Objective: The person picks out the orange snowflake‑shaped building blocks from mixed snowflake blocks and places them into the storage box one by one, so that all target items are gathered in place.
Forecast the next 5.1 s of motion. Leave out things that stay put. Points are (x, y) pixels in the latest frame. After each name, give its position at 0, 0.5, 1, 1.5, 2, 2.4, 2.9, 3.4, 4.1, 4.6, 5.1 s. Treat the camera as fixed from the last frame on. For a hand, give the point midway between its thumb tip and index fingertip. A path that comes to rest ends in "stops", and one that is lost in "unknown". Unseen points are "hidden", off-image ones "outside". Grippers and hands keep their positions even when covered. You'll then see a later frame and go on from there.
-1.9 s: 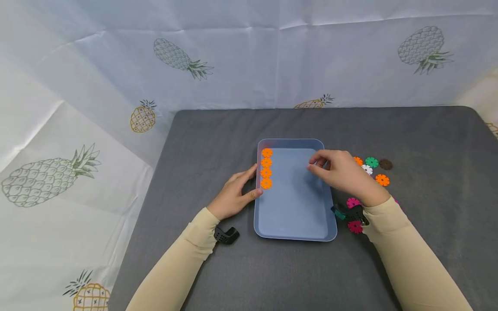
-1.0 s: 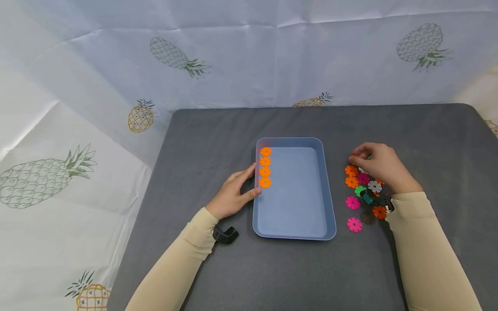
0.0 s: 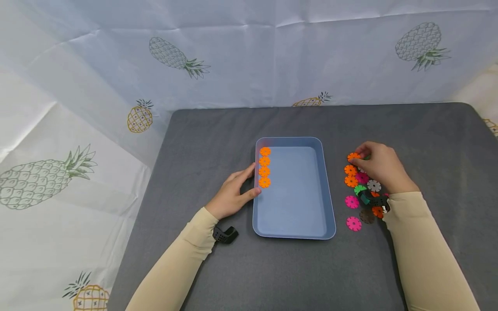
orange snowflake block: (353, 157) (348, 155) (333, 158) (306, 169) (279, 177) (267, 183) (264, 189) (263, 193) stops
right hand: (357, 159) (353, 155) (338, 159) (311, 171) (285, 180) (274, 185) (268, 191) stops

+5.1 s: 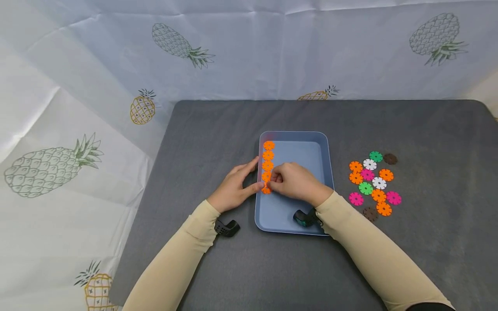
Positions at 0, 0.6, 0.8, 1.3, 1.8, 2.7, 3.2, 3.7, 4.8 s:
orange snowflake block: (356, 177) (356, 177) (356, 177) hidden hidden (354, 177) (354, 178) (349, 178) (329, 163)
right hand: (273, 188) (277, 179) (285, 176) (312, 170) (339, 169) (360, 180) (358, 179) (355, 176) (337, 163)

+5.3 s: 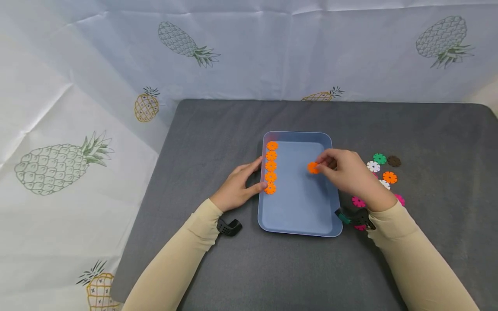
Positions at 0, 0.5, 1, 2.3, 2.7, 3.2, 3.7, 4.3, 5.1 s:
orange snowflake block: (314, 168) (299, 174) (282, 185) (272, 203) (271, 202) stops
right hand: (319, 167) (304, 174) (287, 185) (277, 202) (277, 202) (275, 200) (275, 199) (281, 193) (316, 173)

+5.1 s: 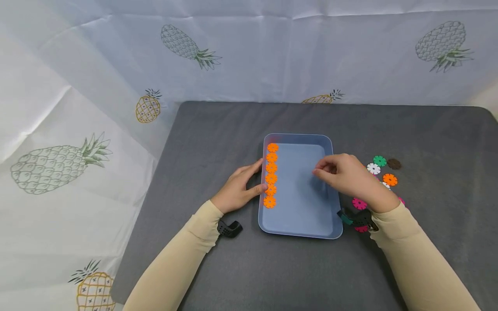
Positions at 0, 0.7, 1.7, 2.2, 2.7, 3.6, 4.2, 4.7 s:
orange snowflake block: (358, 170) (358, 170) (356, 171) (355, 171) (350, 170) (322, 173) (288, 199) (279, 215)
right hand: (316, 175) (355, 165) (360, 170) (360, 171) (356, 169) (330, 174) (295, 201) (286, 214)

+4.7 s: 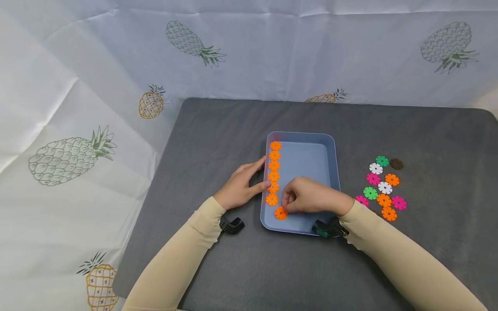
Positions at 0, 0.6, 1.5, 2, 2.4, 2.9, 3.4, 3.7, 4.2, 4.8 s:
right hand: (288, 212) (286, 212) (282, 212) (280, 211) (285, 207) (308, 203) (347, 186) (371, 178) (398, 178) (400, 180)

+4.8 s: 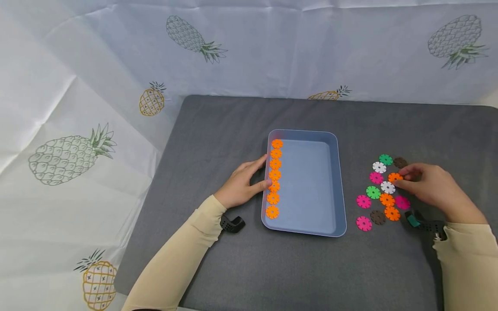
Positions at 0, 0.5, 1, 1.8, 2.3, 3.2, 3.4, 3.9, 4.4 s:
orange snowflake block: (395, 178) (390, 175) (375, 166) (341, 147) (312, 143) (292, 144) (289, 143) stops
right hand: (405, 180) (398, 176) (382, 166) (347, 145) (318, 141) (298, 142) stops

